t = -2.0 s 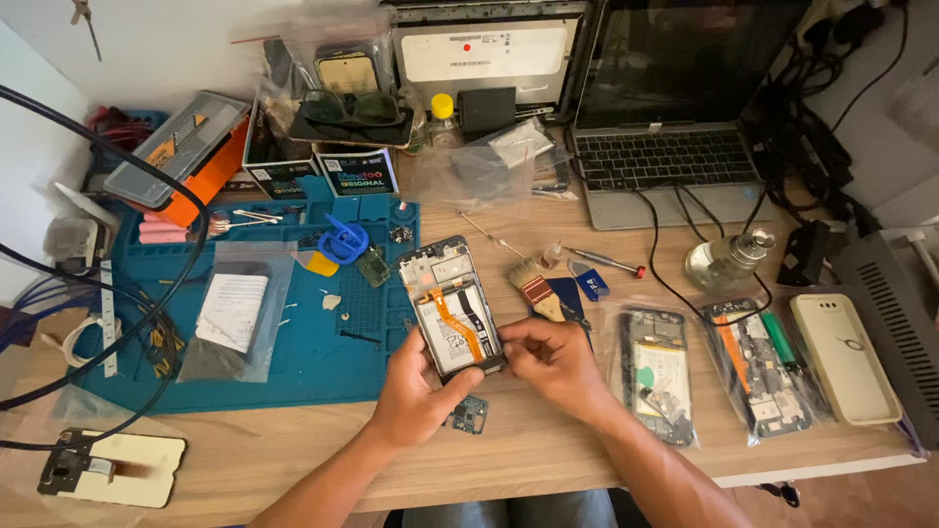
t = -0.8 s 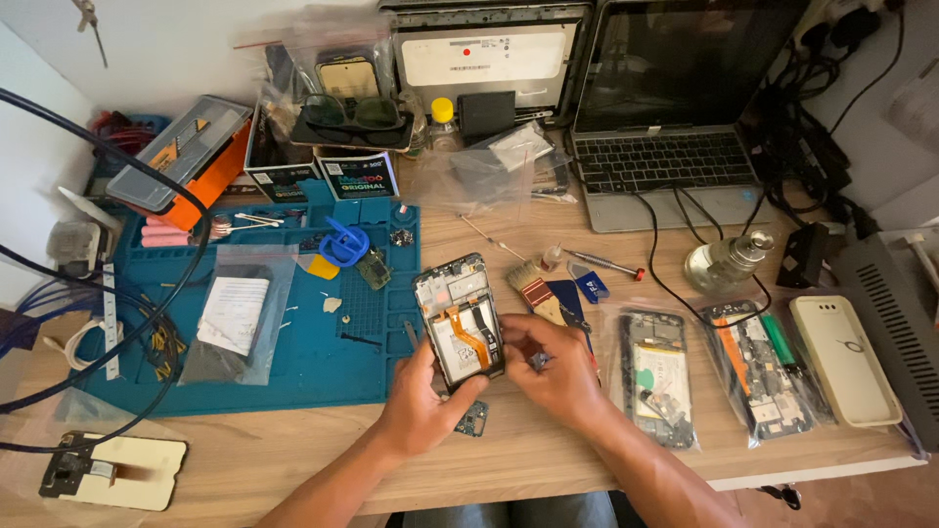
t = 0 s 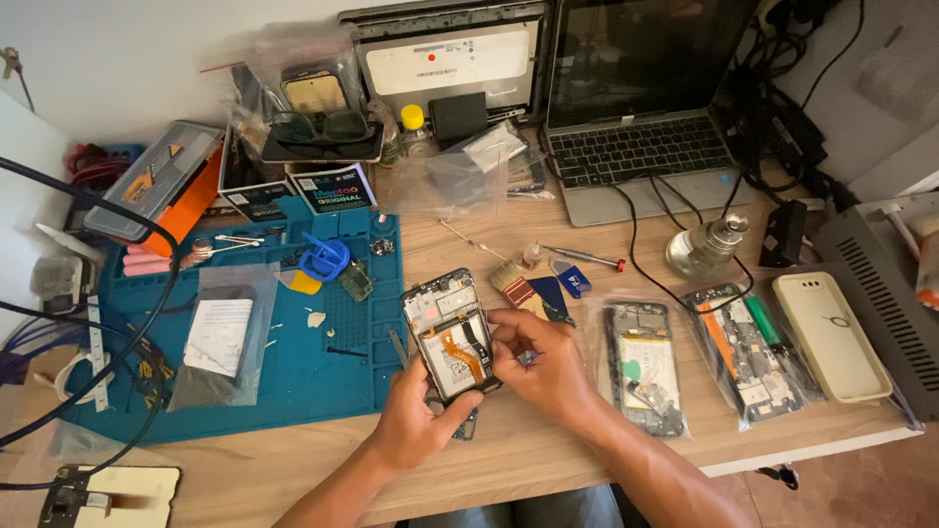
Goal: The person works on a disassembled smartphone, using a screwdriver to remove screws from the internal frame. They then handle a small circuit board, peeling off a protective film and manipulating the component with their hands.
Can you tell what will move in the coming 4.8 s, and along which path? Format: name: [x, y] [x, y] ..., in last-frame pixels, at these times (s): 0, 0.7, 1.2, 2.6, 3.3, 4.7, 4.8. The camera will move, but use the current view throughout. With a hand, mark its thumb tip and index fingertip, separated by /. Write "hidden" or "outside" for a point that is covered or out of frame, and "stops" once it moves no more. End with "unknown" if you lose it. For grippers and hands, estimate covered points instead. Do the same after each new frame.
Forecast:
opened smartphone with orange flex cable: [452, 337] [458, 341] [463, 345] [477, 353] [460, 339] [426, 314] [426, 312]
left hand: [480, 395]/[464, 350] [481, 398]/[465, 353] [485, 406]/[473, 357] [492, 410]/[486, 358] [474, 407]/[472, 349] [455, 376]/[444, 328] [453, 376]/[446, 333]
right hand: [497, 346]/[486, 319] [501, 343]/[490, 316] [505, 339]/[496, 333] [518, 331]/[513, 336] [496, 339]/[484, 323] [475, 361]/[483, 364] [476, 358]/[486, 362]

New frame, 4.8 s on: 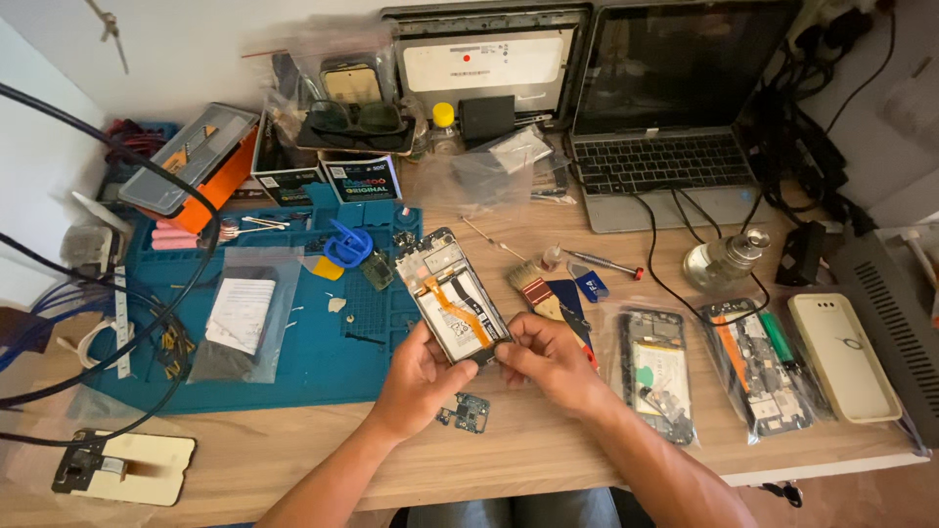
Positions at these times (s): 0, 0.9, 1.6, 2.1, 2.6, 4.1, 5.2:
opened smartphone with orange flex cable: [452, 302] [481, 299] [443, 429] [376, 375] [385, 380] [489, 434] [496, 444]
small circuit board: [465, 412] [465, 412] [457, 416] [451, 418] [455, 416] [563, 375] [563, 375]
left hand: [475, 365]/[470, 323] [446, 359]/[459, 355] [476, 372]/[473, 375] [380, 315]/[382, 315] [394, 319]/[394, 324] [442, 422]/[447, 425] [453, 457]/[445, 460]
right hand: [497, 350]/[506, 355] [537, 315]/[540, 312] [475, 386]/[479, 379] [469, 436]/[458, 395] [474, 436]/[458, 395] [519, 494]/[504, 432] [527, 487]/[511, 414]

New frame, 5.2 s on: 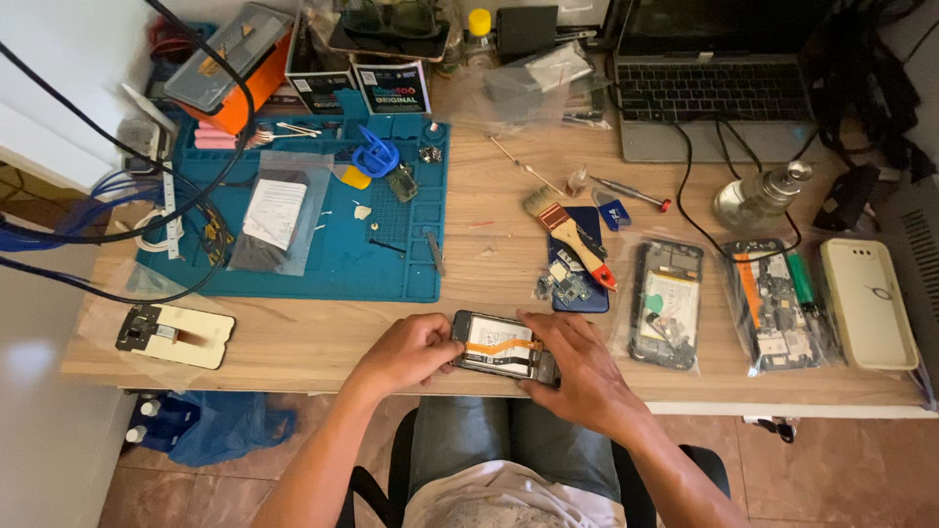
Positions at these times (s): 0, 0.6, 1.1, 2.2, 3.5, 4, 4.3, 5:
tiny clear plastic bag: [541, 286] [541, 286] hidden [494, 212] [488, 215] [475, 218] [475, 223] [476, 229]
left hand: [462, 350]/[455, 354] [458, 351]/[460, 332] [471, 359]/[460, 337] [473, 221]/[476, 222] [476, 230]/[478, 209] [462, 225]/[462, 199] [460, 228]/[466, 200] [457, 226]/[473, 205]
right hand: [528, 385]/[520, 317] [525, 381]/[518, 320] [528, 302]/[510, 285] [476, 224]/[484, 190] [486, 220]/[489, 225] [486, 229]/[485, 222] [492, 228]/[484, 228] [496, 239]/[487, 227]

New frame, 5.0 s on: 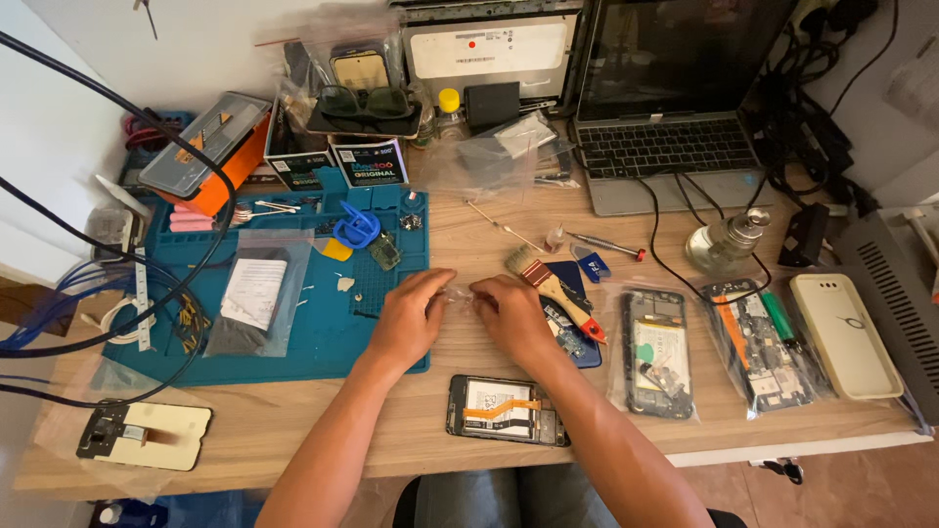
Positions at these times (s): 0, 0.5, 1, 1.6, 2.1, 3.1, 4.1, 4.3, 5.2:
tiny clear plastic bag: [459, 295] [461, 300] [459, 295] [462, 291] [438, 276] [442, 261] [446, 257] [437, 259] [437, 259]
precision screwdriver with red cap: [607, 245] [607, 245] [607, 245] [607, 245] [607, 245] [598, 242] [586, 302] [572, 314] [504, 337]
left hand: [441, 295]/[455, 273] [444, 294]/[449, 284] [446, 292]/[451, 288] [456, 295]/[455, 279] [424, 272]/[427, 276] [430, 286]/[428, 273] [454, 300]/[456, 301] [457, 292]/[453, 290] [462, 298]/[469, 302]
right hand: [481, 303]/[470, 292] [480, 303]/[473, 296] [479, 301]/[469, 297] [482, 296]/[470, 292] [532, 256]/[526, 245] [596, 251]/[611, 236] [588, 312]/[584, 293] [572, 326]/[565, 306] [511, 346]/[502, 327]

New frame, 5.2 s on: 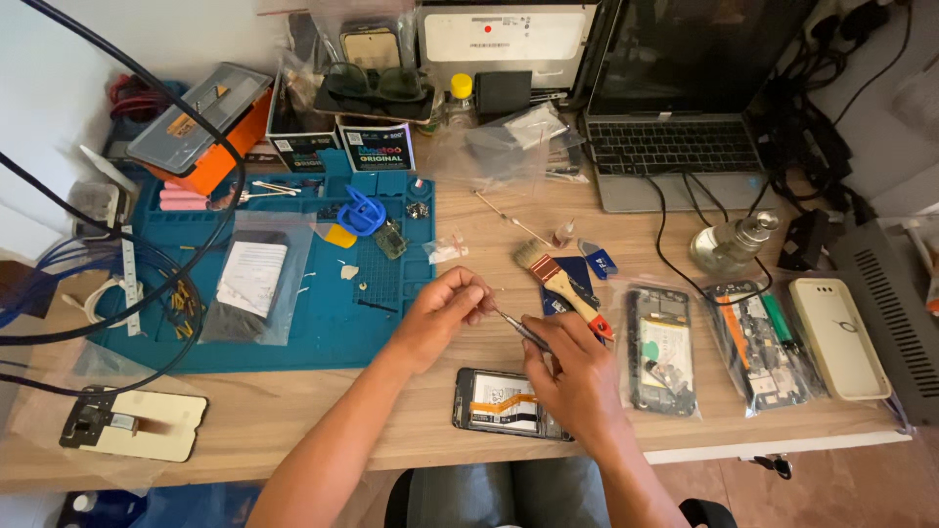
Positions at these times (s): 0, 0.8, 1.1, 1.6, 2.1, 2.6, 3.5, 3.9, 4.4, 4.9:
precision screwdriver with red cap: [528, 333] [528, 331] [528, 330] [529, 328] [536, 329] [552, 314] [564, 338] [533, 371] [494, 365] [482, 362]
left hand: [479, 291]/[486, 296] [485, 292]/[490, 299] [484, 293]/[490, 298] [482, 291]/[490, 295] [490, 302]/[496, 306] [492, 297]/[498, 296] [452, 339]/[458, 337] [477, 442]/[463, 398] stops
right hand: [533, 342]/[525, 323] [529, 335]/[524, 317] [530, 337]/[523, 314] [530, 335]/[524, 311] [540, 337]/[531, 320] [549, 323]/[573, 301] [558, 348]/[586, 326] [527, 382]/[535, 350] [496, 377]/[495, 346] [486, 370]/[484, 342]

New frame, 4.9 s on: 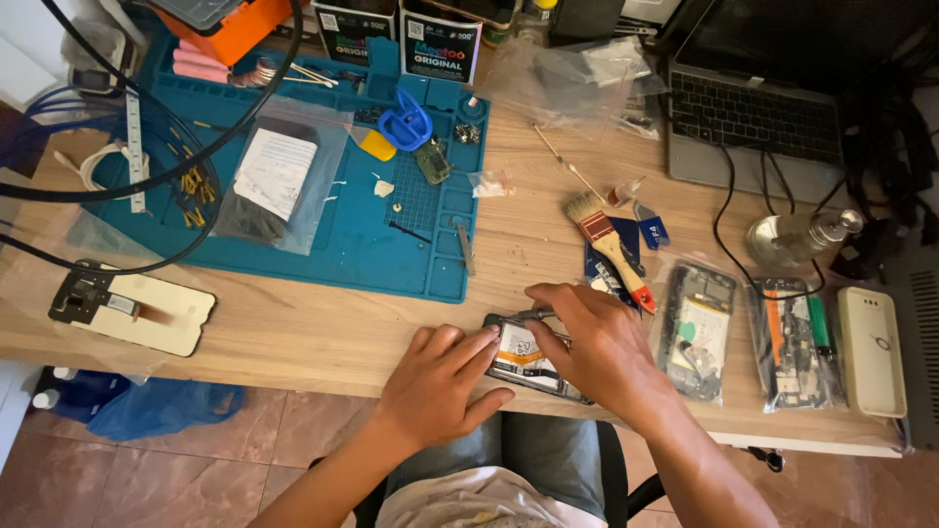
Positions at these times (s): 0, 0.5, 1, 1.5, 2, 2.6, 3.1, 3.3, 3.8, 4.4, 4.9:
opened smartphone with orange flex cable: [533, 358] [531, 359] [539, 368] [541, 368] [545, 371] [545, 370] [546, 372] [548, 376] [553, 379] [553, 379] [546, 388]
precision screwdriver with red cap: [534, 314] [522, 315] [519, 314] [516, 314] [513, 314] [515, 313] [516, 312] [534, 308] [582, 296] [569, 315] [578, 352]
left hand: [512, 396]/[496, 341] [510, 396]/[495, 342] [508, 394]/[495, 340] [506, 395]/[494, 343] [509, 396]/[496, 345] [491, 379]/[498, 349] [486, 378]/[498, 350] [487, 379]/[500, 353] [491, 382]/[500, 351] [494, 382]/[503, 349] [487, 338]/[494, 322]
right hand: [531, 322]/[534, 291] [521, 324]/[515, 297] [549, 311]/[511, 314] [502, 307]/[542, 302] [510, 330]/[529, 297] [499, 310]/[544, 304] [520, 326]/[529, 301] [515, 318]/[541, 310] [581, 305]/[577, 287] [566, 322]/[565, 306] [555, 350]/[555, 338]

